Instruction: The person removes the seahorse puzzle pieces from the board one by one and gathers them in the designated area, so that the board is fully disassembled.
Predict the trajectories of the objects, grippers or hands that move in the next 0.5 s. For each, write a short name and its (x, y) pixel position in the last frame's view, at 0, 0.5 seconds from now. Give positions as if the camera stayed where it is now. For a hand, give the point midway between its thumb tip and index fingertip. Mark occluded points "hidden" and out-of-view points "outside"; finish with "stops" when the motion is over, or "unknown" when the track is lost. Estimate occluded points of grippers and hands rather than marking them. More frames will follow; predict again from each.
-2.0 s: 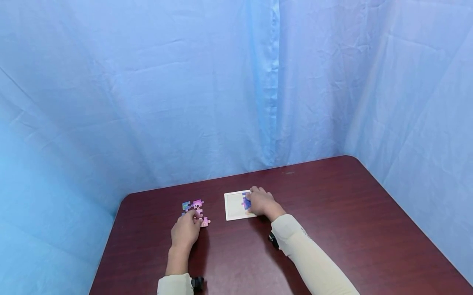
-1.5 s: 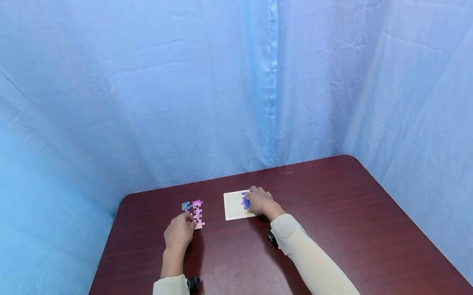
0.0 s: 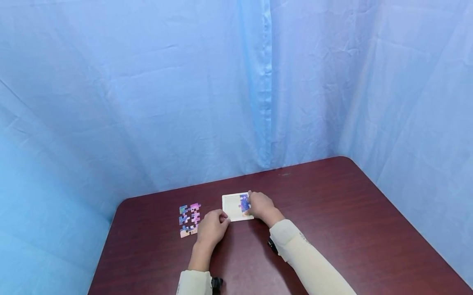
left hand: (232, 218) (241, 205)

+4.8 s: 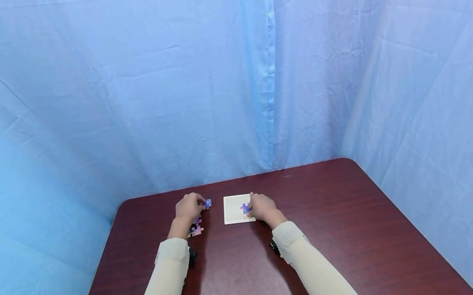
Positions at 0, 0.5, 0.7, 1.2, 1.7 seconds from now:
left hand: (209, 203) (210, 203) (215, 204) (234, 207) (246, 203)

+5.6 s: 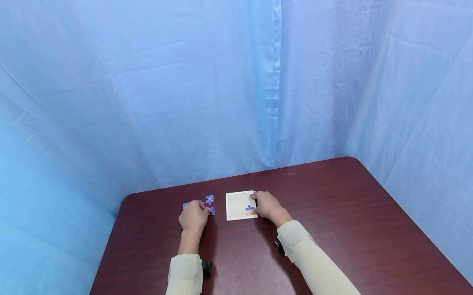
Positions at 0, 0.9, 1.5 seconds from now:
left hand: (212, 209) (212, 207) (238, 210)

